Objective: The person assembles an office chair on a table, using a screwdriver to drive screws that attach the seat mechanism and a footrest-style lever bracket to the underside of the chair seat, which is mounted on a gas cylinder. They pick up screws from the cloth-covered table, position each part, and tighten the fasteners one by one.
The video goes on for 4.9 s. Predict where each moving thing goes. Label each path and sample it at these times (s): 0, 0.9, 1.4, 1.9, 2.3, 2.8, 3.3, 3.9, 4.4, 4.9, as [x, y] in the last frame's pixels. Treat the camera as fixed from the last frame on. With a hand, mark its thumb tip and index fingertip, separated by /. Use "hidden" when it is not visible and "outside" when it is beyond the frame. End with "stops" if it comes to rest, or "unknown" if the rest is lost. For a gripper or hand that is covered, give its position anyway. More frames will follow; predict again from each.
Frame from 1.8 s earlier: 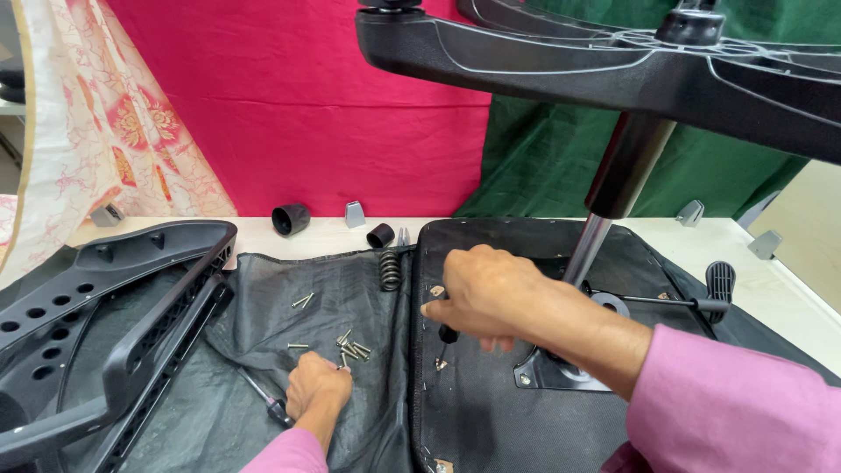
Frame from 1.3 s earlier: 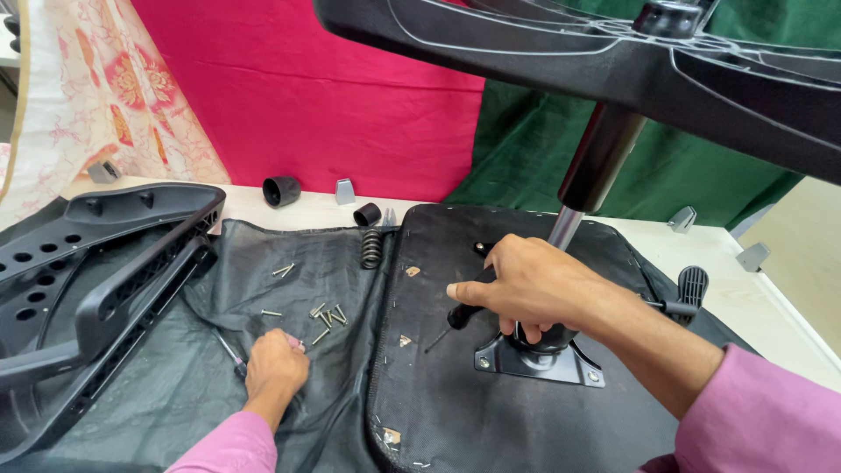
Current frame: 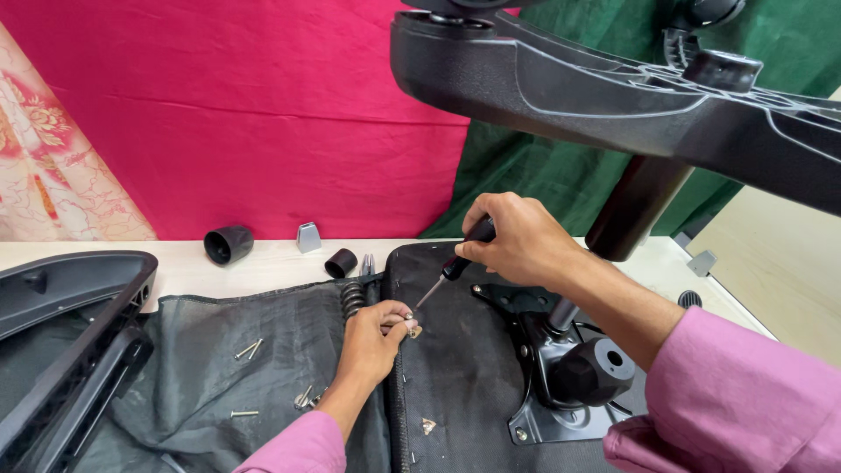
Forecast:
black-handled screwdriver: [456, 267] [445, 270] [438, 274] [430, 271] [432, 275] [427, 279] stops
left hand: [411, 323]/[408, 318] [416, 329]/[415, 323] [419, 330]/[416, 319] [423, 334]/[418, 321] [421, 331]/[416, 319] [426, 326]/[416, 325] [423, 332]/[422, 317] [422, 327]/[420, 313] [422, 329]/[420, 312] [428, 329]/[419, 316]
right hand: [457, 250]/[472, 235] [444, 252]/[457, 235] [433, 269]/[447, 230] [420, 254]/[422, 235] [424, 262]/[435, 248] [431, 275]/[425, 240] [432, 276]/[451, 247] [413, 259]/[449, 241] [429, 263]/[428, 240] [435, 265]/[429, 240]

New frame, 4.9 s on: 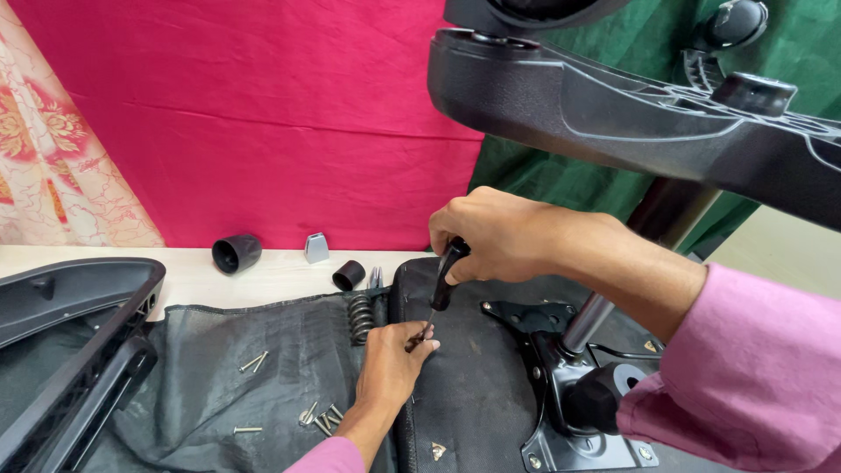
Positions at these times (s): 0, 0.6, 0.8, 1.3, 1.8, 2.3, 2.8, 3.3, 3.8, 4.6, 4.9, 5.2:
right hand: [452, 281]/[446, 254] [441, 272]/[457, 254] [432, 252]/[500, 261] [433, 279]/[447, 250] [440, 251]/[505, 257] [442, 252]/[505, 269] [427, 283]/[438, 249] [445, 253]/[504, 271] [450, 277]/[489, 259] [440, 284]/[429, 262] [431, 279]/[467, 251] [438, 248]/[498, 273]

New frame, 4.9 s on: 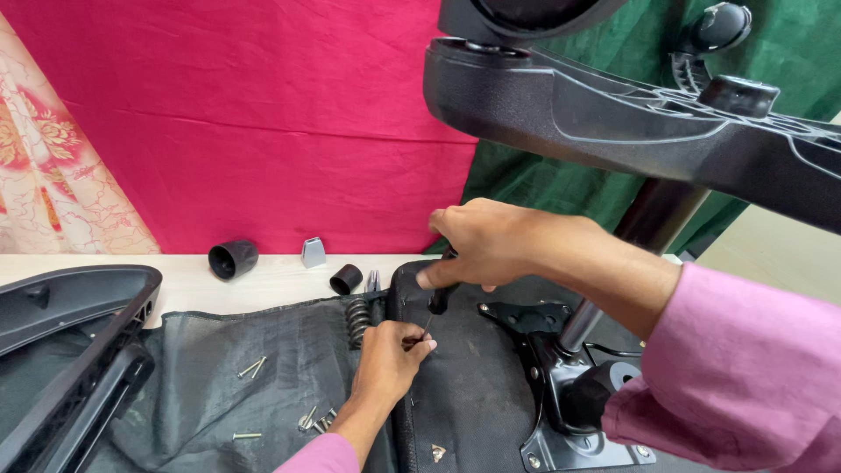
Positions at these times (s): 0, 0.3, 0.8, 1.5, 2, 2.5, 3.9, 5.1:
left hand: [432, 342]/[426, 337] [433, 340]/[425, 337] [434, 341]/[428, 336] [431, 341]/[425, 337] [434, 339]/[428, 336] [434, 337]/[429, 334] [437, 320]/[428, 315] [441, 318]/[432, 316]
right hand: [425, 280]/[460, 251] [431, 249]/[491, 272] [397, 264]/[426, 236] [426, 258]/[485, 264] [436, 266]/[444, 253] [429, 244]/[495, 264] [428, 245]/[485, 260] [428, 252]/[490, 270]

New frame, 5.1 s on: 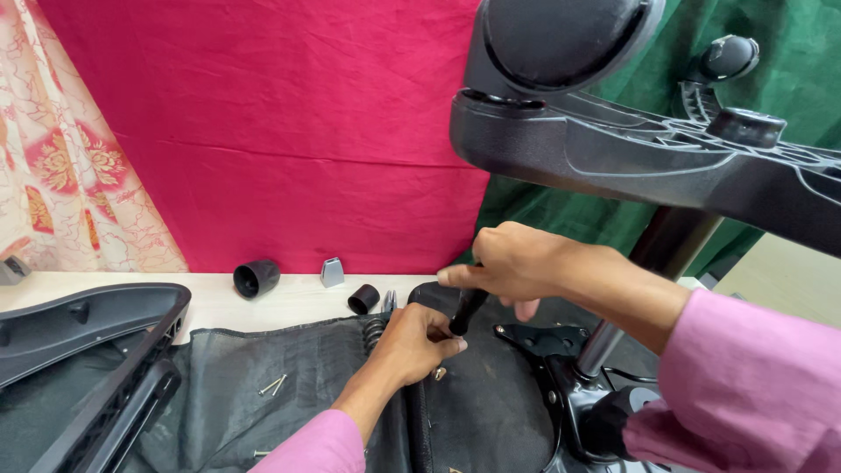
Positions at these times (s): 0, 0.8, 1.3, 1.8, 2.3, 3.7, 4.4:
left hand: [462, 344]/[452, 341] [457, 345]/[450, 340] [459, 348]/[453, 343] [458, 348]/[449, 346] [456, 349]/[451, 346] [457, 357]/[452, 353] [456, 361]/[453, 356]
right hand: [450, 278]/[511, 297] [446, 294]/[459, 285] [466, 287]/[523, 294] [454, 301]/[482, 298] [444, 292]/[504, 295] [439, 299]/[453, 271] [443, 316]/[451, 291]

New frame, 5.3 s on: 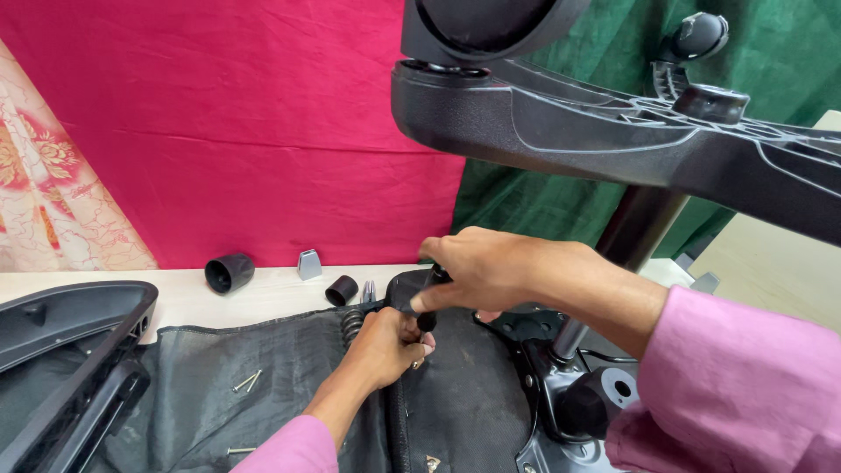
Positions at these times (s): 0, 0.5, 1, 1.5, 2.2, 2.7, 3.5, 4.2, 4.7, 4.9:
right hand: [411, 306]/[432, 264] [430, 288]/[469, 282] [426, 288]/[472, 284] [421, 289]/[467, 293] [430, 286]/[477, 302] [426, 271]/[485, 288] [401, 309]/[406, 255] [410, 297]/[422, 277] [435, 274]/[492, 288] [433, 304]/[444, 288]

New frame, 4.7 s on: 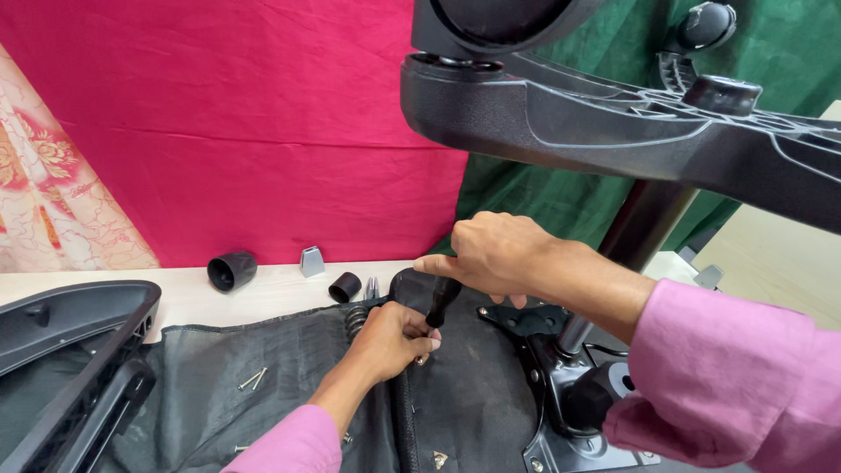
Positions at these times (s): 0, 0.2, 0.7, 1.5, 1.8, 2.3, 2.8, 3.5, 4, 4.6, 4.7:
black-handled screwdriver: [436, 313] [436, 315] [426, 314] [391, 314] [394, 408] [407, 395] [406, 403] outside outside outside outside
silver screw: hidden hidden hidden [338, 425] [338, 425] [346, 436] [350, 414] [417, 430] outside outside outside
left hand: [434, 343]/[432, 343] [436, 344]/[432, 343] [432, 341]/[432, 340] [327, 393]/[318, 384] [348, 430]/[328, 407] [345, 445]/[348, 429] [356, 416]/[347, 405] [426, 439]/[414, 427] outside outside outside
right hand: [442, 268]/[499, 283] [440, 299]/[451, 283] [411, 306]/[428, 277] [409, 289]/[432, 313] [424, 394]/[419, 422] [442, 388]/[427, 414] [445, 390]/[429, 420] outside outside outside outside

